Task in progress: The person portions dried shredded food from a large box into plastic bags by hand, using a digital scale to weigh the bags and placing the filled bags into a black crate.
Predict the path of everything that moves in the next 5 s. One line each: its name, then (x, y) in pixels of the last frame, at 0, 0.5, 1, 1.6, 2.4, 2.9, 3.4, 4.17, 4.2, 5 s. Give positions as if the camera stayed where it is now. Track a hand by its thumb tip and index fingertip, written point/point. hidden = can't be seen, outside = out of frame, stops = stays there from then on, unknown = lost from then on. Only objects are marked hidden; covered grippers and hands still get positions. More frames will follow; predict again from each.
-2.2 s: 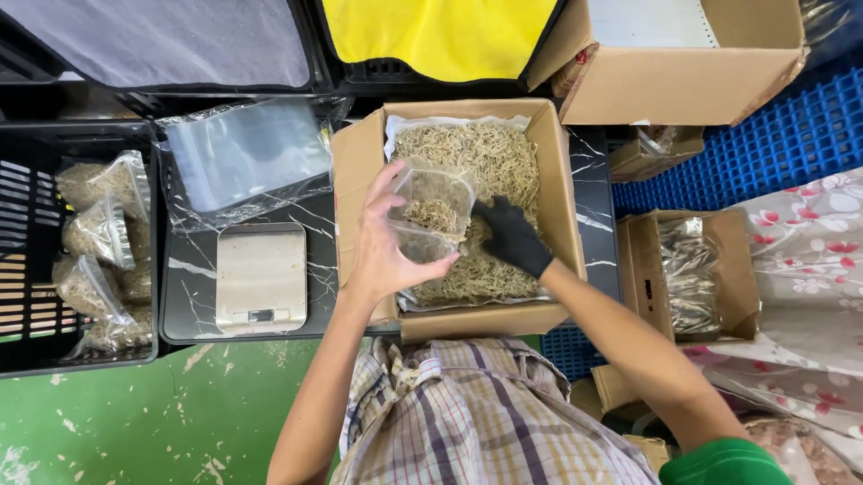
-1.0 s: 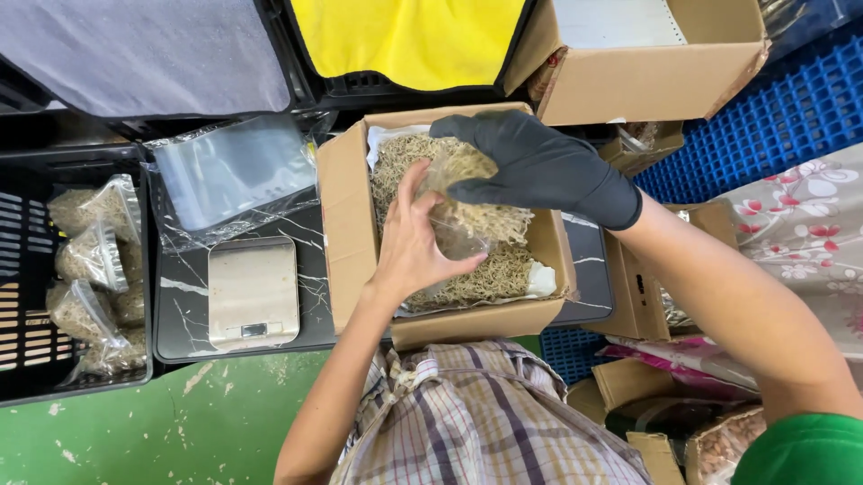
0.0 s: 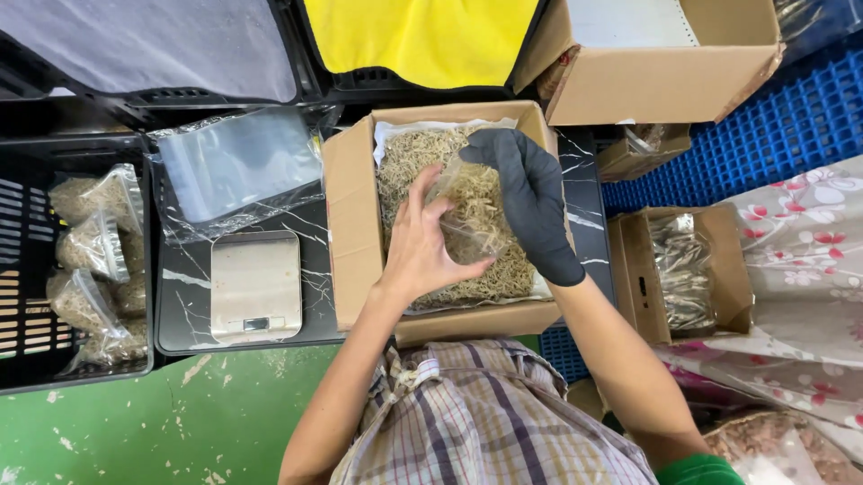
clear plastic zip bag: (467, 213) (463, 228) (465, 228) (433, 225) (398, 236) (441, 219) (467, 217) (474, 227) (475, 227) (450, 252)
handful of dried shreds: hidden hidden hidden hidden (457, 190) (491, 194) (477, 191) hidden hidden hidden
left hand: (496, 261)/(456, 204) (490, 261)/(450, 205) (485, 257)/(443, 210) (468, 267)/(409, 211) (438, 288)/(359, 240) (480, 263)/(419, 211) (498, 264)/(449, 210) (501, 273)/(463, 223) (501, 272)/(465, 225) (425, 246)/(436, 252)
right hand: (503, 135)/(472, 136) (457, 217)/(473, 214) (470, 251)/(462, 236) (448, 219)/(419, 195) (457, 213)/(442, 168) (509, 212)/(448, 163) (476, 229)/(443, 149) (458, 165)/(460, 154) (455, 165)/(458, 155) (440, 238)/(446, 235)

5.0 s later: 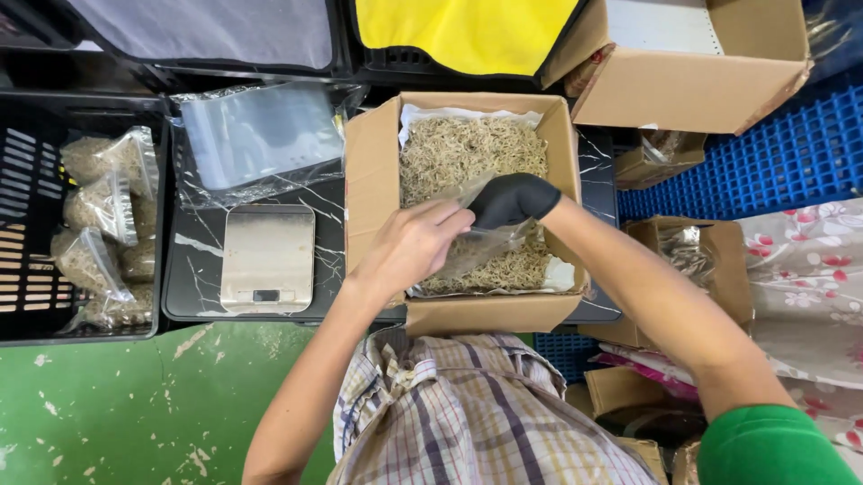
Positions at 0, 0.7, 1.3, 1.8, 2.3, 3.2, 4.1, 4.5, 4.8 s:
clear plastic zip bag: (475, 236) (462, 225) (461, 220) (477, 210) (485, 222) (491, 219) (459, 243) (461, 230) (459, 228)
handful of dried shreds: hidden hidden hidden (529, 158) (503, 193) hidden hidden hidden hidden
left hand: (457, 224)/(467, 231) (443, 216)/(446, 220) (427, 236)/(430, 244) (448, 221)/(454, 225) (471, 219)/(473, 220) (464, 223)/(466, 226) (438, 239)/(449, 246) (433, 237)/(443, 237) (432, 236)/(437, 240)
right hand: (463, 223)/(467, 222) (483, 234)/(499, 226) (493, 195)/(507, 138) (522, 174)/(515, 135) (512, 204)/(479, 172) (538, 146)/(508, 140) (468, 248)/(465, 253) (485, 268)/(475, 237) (483, 245)/(501, 251)

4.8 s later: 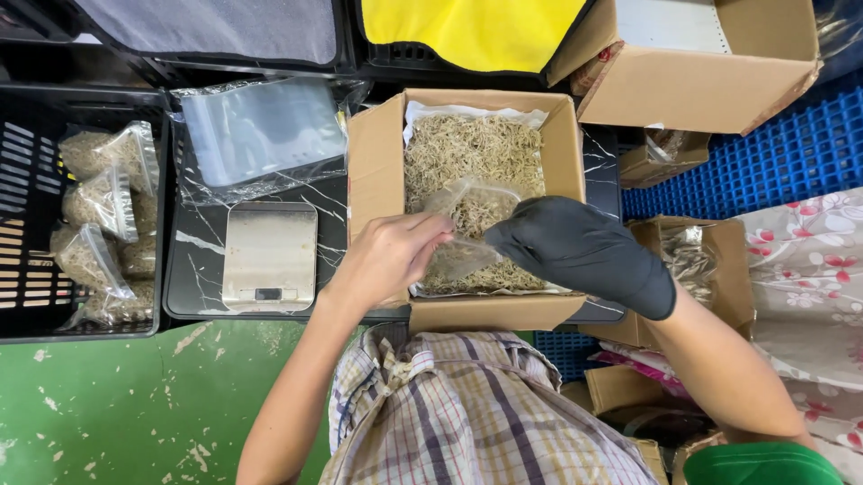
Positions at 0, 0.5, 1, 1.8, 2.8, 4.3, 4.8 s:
clear plastic zip bag: (469, 229) (470, 230) (460, 207) (231, 215) (226, 218) (221, 223) (221, 223)
handful of dried shreds: hidden hidden hidden hidden hidden (474, 199) (496, 195)
left hand: (442, 236)/(447, 240) (440, 235)/(443, 244) (429, 208)/(432, 217) (211, 264)/(213, 266) (202, 300)/(197, 306) (380, 251)/(383, 261) (363, 244)/(380, 246)
right hand: (495, 246)/(512, 252) (472, 188)/(453, 166) (522, 187)/(504, 119) (239, 261)/(211, 159) (245, 274)/(221, 165) (483, 212)/(472, 187) (504, 201)/(496, 178)

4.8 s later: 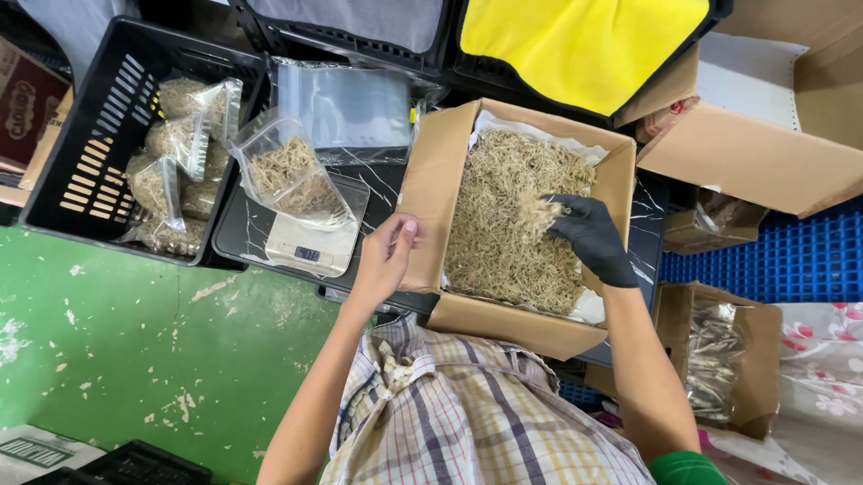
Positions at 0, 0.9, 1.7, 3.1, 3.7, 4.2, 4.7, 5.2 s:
handful of dried shreds: (539, 213) (538, 215) (460, 179) hidden hidden hidden hidden hidden
pinch of dried shreds: hidden hidden hidden hidden hidden hidden (489, 249) (354, 160)
left hand: (408, 222)/(423, 229) (436, 210)/(461, 198) (402, 188)/(439, 177) (369, 212)/(398, 195) (431, 217)/(452, 211) (424, 215)/(442, 210) (413, 215)/(438, 202) (366, 192)/(390, 181)
right hand: (546, 220)/(543, 197) (553, 215)/(548, 196) (469, 187)/(459, 150) (316, 125)/(306, 113) (463, 263)/(467, 235) (467, 268)/(461, 263) (488, 252)/(487, 244) (370, 175)/(362, 172)

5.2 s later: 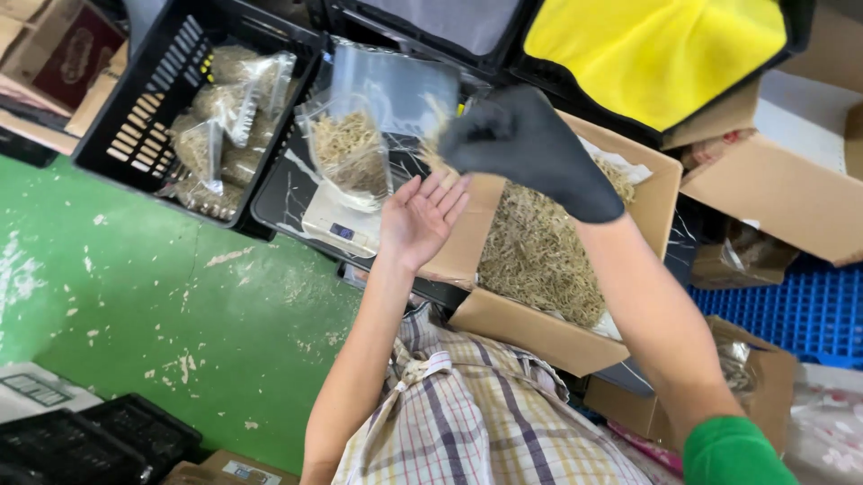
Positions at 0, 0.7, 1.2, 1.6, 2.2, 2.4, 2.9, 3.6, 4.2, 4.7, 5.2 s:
pinch of dried shreds: hidden hidden hidden hidden (539, 229) (507, 192) (327, 122) hidden hidden hidden hidden
left hand: (421, 178)/(446, 171) (378, 198)/(409, 178) (455, 206)/(477, 198) (477, 205)/(495, 200) (463, 198)/(490, 189) (444, 178)/(475, 164) (384, 177)/(417, 158) (300, 149)/(329, 118) (349, 132)/(383, 113) (486, 247)/(502, 252) (425, 225)/(451, 217)
right hand: (449, 159)/(442, 154) (335, 106)/(325, 120) (529, 179)/(533, 168) (505, 250)/(503, 233) (533, 229)/(538, 218) (513, 189)/(518, 184) (345, 112)/(328, 114) (359, 101)/(327, 100) (517, 119)/(521, 120) (498, 256)/(484, 240) (516, 213)/(510, 188)

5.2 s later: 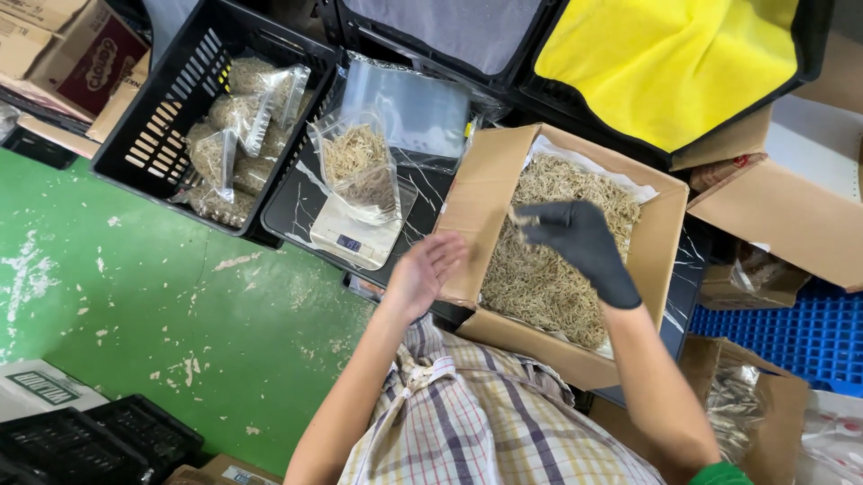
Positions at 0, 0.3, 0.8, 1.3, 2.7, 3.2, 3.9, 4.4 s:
pinch of dried shreds: (519, 222) (390, 135) hidden hidden hidden hidden hidden hidden
pinch of dried shreds: hidden hidden hidden hidden (549, 234) (455, 174) (347, 127) hidden
left hand: (431, 238)/(457, 231) (396, 212)/(425, 198) (394, 214)/(423, 201) (469, 226)/(498, 223) (463, 223)/(493, 218) (428, 207)/(458, 196) (403, 221)/(433, 209) (411, 225)/(442, 214)
right hand: (522, 230)/(516, 205) (393, 138)/(377, 126) (364, 108)/(348, 93) (483, 272)/(494, 241) (552, 237)/(544, 219) (464, 181)/(450, 150) (363, 124)/(344, 121) (355, 116)/(358, 128)

